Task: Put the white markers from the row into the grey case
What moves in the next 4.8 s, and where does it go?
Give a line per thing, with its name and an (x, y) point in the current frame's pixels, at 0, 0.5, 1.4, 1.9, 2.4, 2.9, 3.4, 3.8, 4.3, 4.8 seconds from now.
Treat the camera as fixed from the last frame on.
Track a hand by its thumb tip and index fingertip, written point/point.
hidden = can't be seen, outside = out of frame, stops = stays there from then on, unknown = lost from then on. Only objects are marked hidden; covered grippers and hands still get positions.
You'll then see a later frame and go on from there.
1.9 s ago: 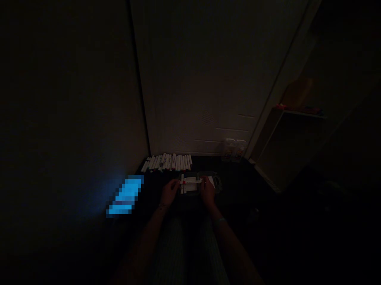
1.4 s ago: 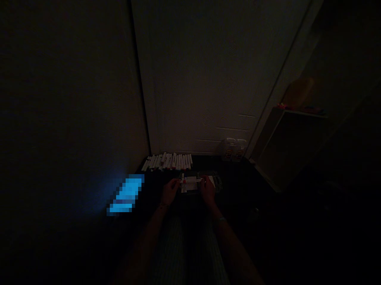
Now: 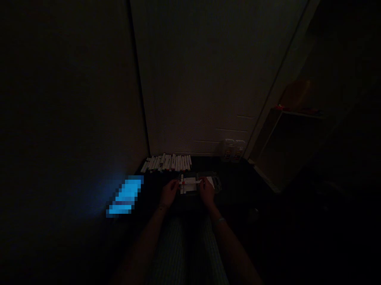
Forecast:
right hand: (203, 182)/(199, 179) (203, 182)/(200, 180) (203, 182)/(200, 180) (204, 182)/(200, 179) (198, 182)/(197, 178) (202, 180)/(201, 179) (197, 183)/(195, 180) stops

